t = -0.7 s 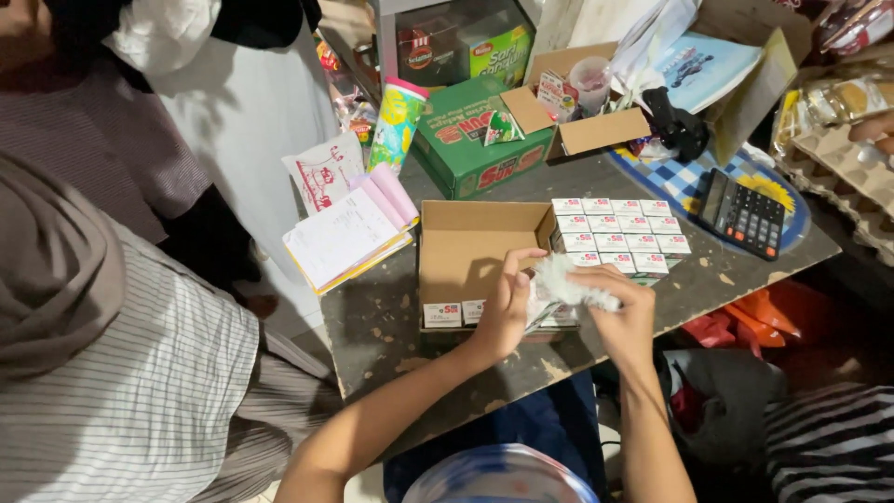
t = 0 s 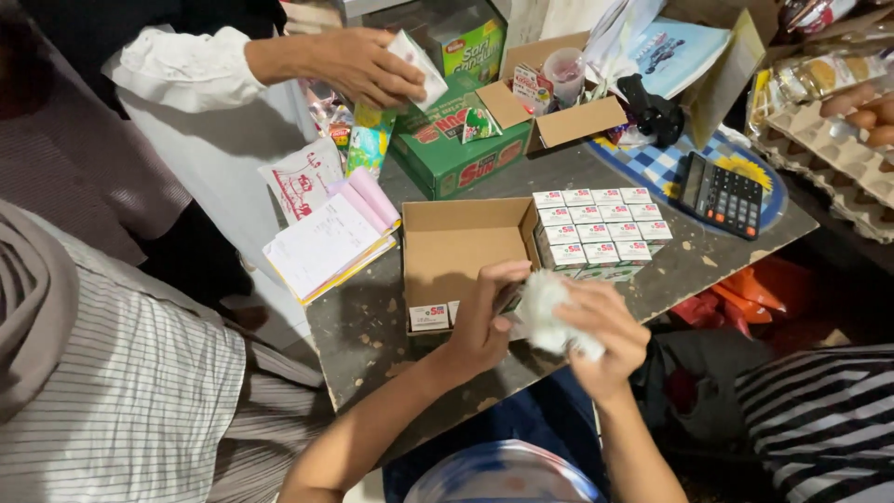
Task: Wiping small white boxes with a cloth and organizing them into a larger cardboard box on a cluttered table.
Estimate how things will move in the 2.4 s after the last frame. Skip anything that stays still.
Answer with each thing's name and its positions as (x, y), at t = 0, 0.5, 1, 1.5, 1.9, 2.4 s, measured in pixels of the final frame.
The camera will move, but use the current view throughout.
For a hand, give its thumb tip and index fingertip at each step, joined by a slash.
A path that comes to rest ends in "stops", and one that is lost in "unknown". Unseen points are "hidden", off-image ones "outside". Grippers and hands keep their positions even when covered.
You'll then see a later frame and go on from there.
crumpled white cloth: (549, 316) (544, 332) (538, 338) (550, 323) (549, 320) (545, 329)
left hand: (500, 327)/(525, 264) (500, 325)/(527, 276) (505, 324)/(531, 274) (513, 336)/(536, 268) (523, 353)/(541, 274) (522, 336)/(539, 264)
right hand: (564, 327)/(554, 317) (565, 355)/(550, 330) (551, 360)/(541, 334) (560, 333)/(549, 323) (559, 316)/(552, 315) (548, 322)/(548, 322)

